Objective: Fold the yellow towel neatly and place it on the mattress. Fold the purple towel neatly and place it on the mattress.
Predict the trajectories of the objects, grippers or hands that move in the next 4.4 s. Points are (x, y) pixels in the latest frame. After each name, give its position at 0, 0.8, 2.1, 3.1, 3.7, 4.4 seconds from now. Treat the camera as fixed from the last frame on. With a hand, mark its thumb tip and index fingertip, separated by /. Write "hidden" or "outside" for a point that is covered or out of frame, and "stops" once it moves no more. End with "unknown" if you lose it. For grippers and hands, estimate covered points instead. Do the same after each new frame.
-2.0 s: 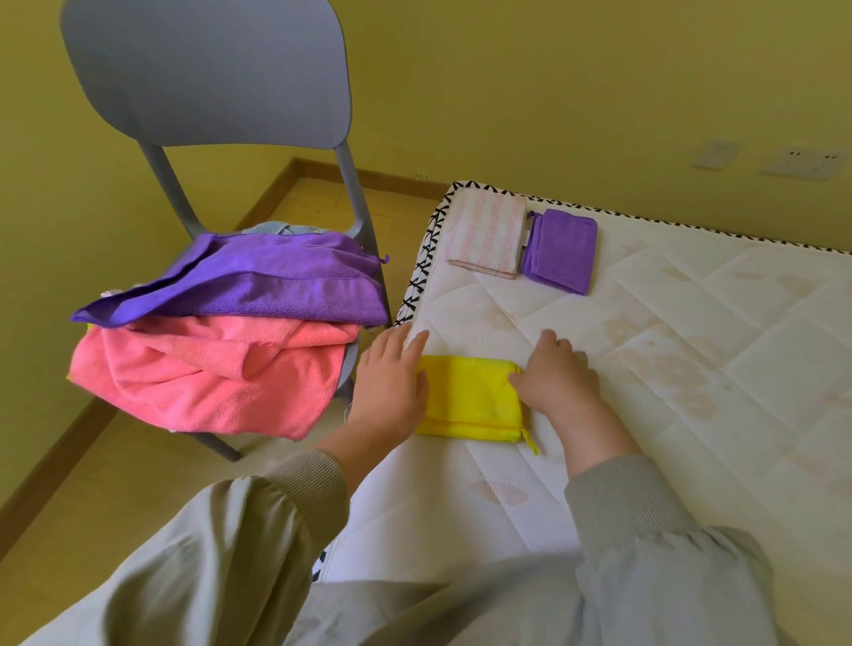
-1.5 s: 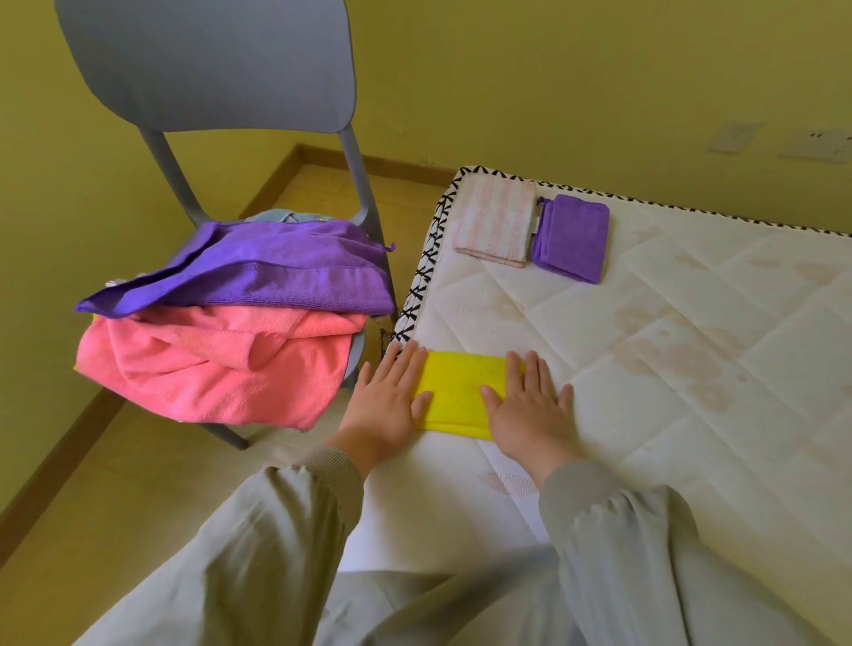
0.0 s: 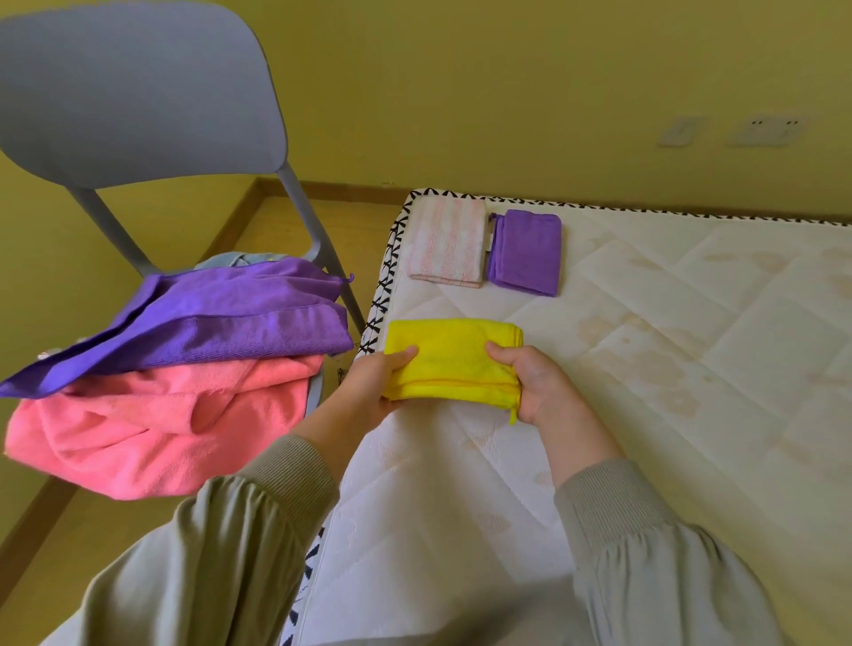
yellow towel: (453, 361) (506, 253) (512, 245) (522, 257) stops
purple towel: (206, 320) (206, 320) (206, 320) (206, 320) (206, 320) (213, 263)
left hand: (420, 353)/(413, 358) (444, 331)/(435, 301) (442, 331)/(435, 301) (413, 354)/(410, 318) (166, 379)/(188, 329) (32, 254)/(78, 234)
right hand: (476, 348)/(469, 349) (525, 253)/(520, 241) (502, 213)/(515, 184) (457, 335)/(471, 316) (263, 361)/(275, 318) (154, 334)/(196, 256)

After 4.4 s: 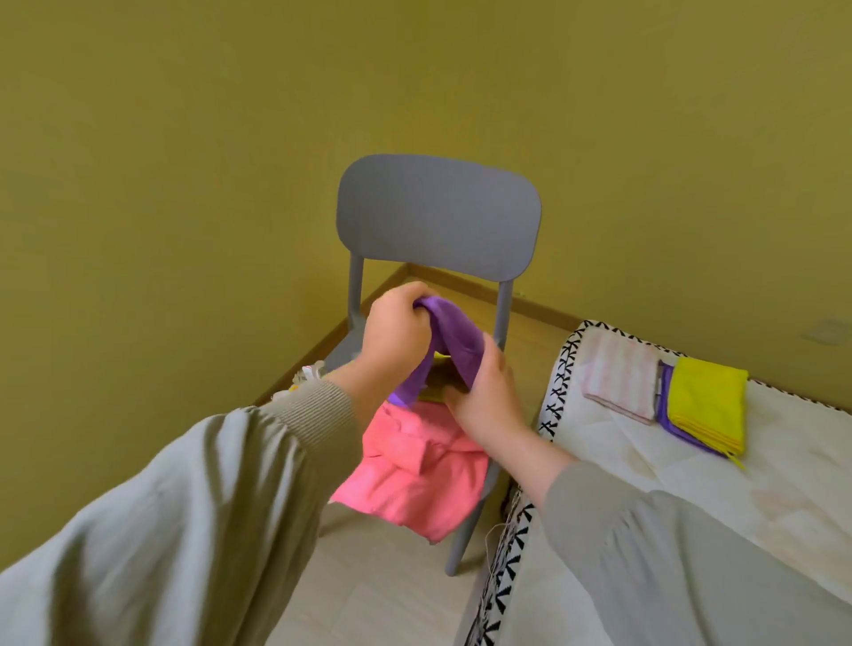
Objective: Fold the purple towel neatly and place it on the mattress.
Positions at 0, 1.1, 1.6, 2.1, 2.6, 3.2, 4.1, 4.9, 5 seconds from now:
purple towel: (446, 336) (590, 345) (568, 352) (526, 382) (454, 336) (573, 318) (562, 406) (551, 391) (546, 393)
left hand: (409, 312)/(435, 306) outside outside/(819, 21) outside/(681, 100) outside/(646, 23) (438, 43)/(390, 62) (625, 40)/(652, 91) (592, 264)/(617, 188) (623, 274)/(642, 198)
right hand: (441, 387)/(477, 337) outside (762, 202)/(772, 139) (722, 9)/(713, 85) (827, 30)/outside unknown

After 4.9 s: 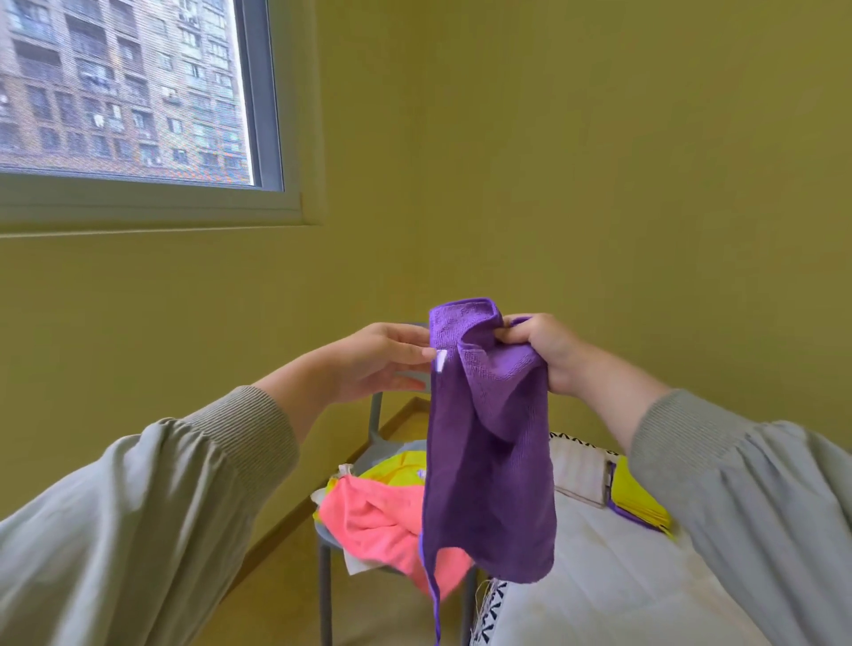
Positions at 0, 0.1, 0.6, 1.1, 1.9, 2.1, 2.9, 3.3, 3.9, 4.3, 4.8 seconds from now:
purple towel: (489, 446) (486, 447) (457, 472) (460, 442) (565, 519) (560, 530) (557, 518) (558, 553) (556, 560) (559, 561) (574, 554)
left hand: (442, 364)/(455, 351) (448, 366)/(459, 353) (425, 353)/(435, 343) (400, 347)/(400, 349) (491, 428)/(483, 427) (479, 452)/(477, 453) (500, 449)/(499, 450) (488, 527)/(484, 508) (479, 554)/(479, 553) (487, 567)/(490, 568) (503, 557)/(501, 558)
right hand: (491, 340)/(482, 334) (488, 342)/(479, 336) (499, 337)/(486, 335) (578, 354)/(571, 350) (649, 419)/(659, 436) (639, 449)/(645, 462) (635, 450)/(626, 454) (654, 570)/(645, 556) (649, 607)/(646, 611) (642, 611)/(643, 608) (671, 588)/(672, 581)

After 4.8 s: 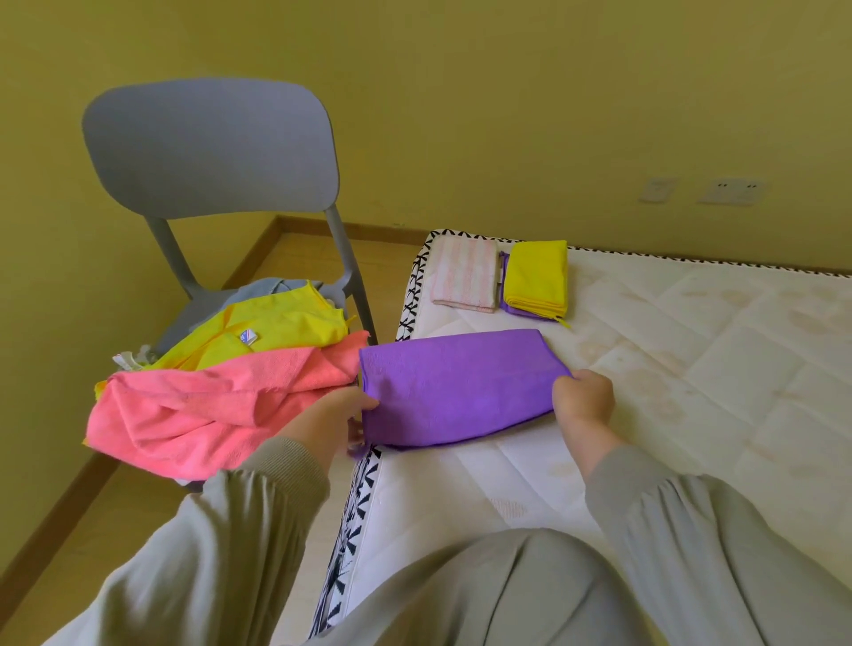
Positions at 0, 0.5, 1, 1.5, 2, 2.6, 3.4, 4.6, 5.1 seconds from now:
purple towel: (461, 386) (463, 396) (485, 312) (492, 402) (495, 398) (493, 404) (497, 402) (489, 409) (491, 406)
left hand: (377, 410)/(374, 413) (383, 419)/(377, 420) (386, 303)/(384, 303) (400, 409)/(396, 413) (404, 406)/(403, 405) (403, 427)/(396, 424) (452, 423)/(440, 388) (427, 366)/(415, 334) (461, 413)/(451, 374)
right hand: (568, 393)/(571, 391) (555, 417)/(558, 424) (606, 297)/(594, 313) (609, 402)/(600, 421) (599, 399)/(589, 400) (598, 423)/(603, 431) (465, 390)/(466, 360) (510, 379)/(528, 353) (514, 379)/(527, 352)

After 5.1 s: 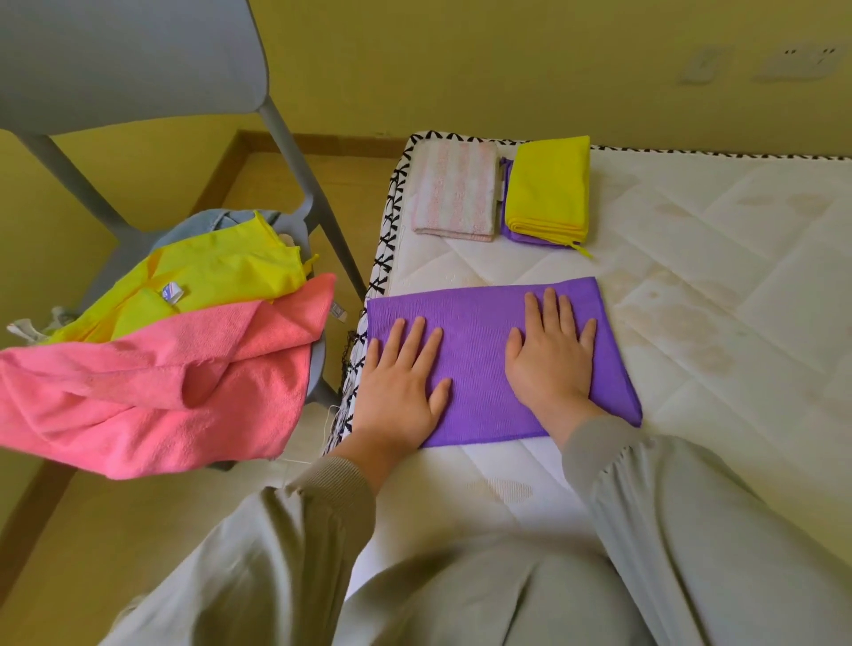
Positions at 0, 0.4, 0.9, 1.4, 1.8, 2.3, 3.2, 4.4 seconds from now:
purple towel: (490, 362) (493, 361) (472, 370) (430, 351) (341, 293) (302, 319) (292, 374) (270, 385)
left hand: (451, 375)/(439, 325) (449, 375)/(438, 325) (436, 307)/(417, 261) (406, 221)/(417, 208) (245, 91)/(213, 148) (23, 67)/(49, 158) outside outside
right hand: (518, 327)/(535, 291) (566, 320)/(603, 317) (500, 277)/(500, 272) (420, 224)/(427, 224) (487, 207)/(477, 209) (437, 127)/(467, 160) (413, 99)/(381, 56) outside

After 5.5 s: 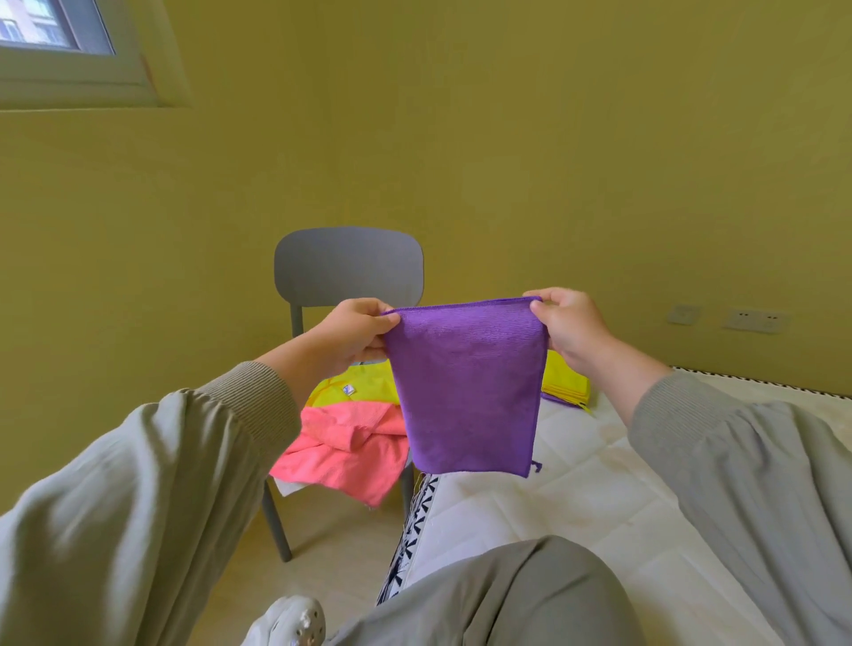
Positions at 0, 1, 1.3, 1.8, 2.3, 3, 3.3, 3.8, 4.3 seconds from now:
purple towel: (469, 386) (500, 423) (501, 425) (502, 436) (504, 441) (513, 464) (513, 466) stops
left hand: (397, 321)/(397, 324) (457, 370)/(461, 363) (455, 390)/(463, 394) (459, 462)/(453, 453) (464, 449)/(456, 456) (465, 423)/(460, 435) (466, 425)/(456, 431) (489, 451)/(487, 437) (487, 457)/(476, 431)
right hand: (530, 304)/(519, 303) (538, 362)/(532, 367) (546, 395)/(542, 400) (555, 461)/(555, 451) (549, 463)/(549, 469) (503, 447)/(516, 426) (502, 453)/(515, 433) (510, 451)/(513, 425) (538, 456)/(553, 438)

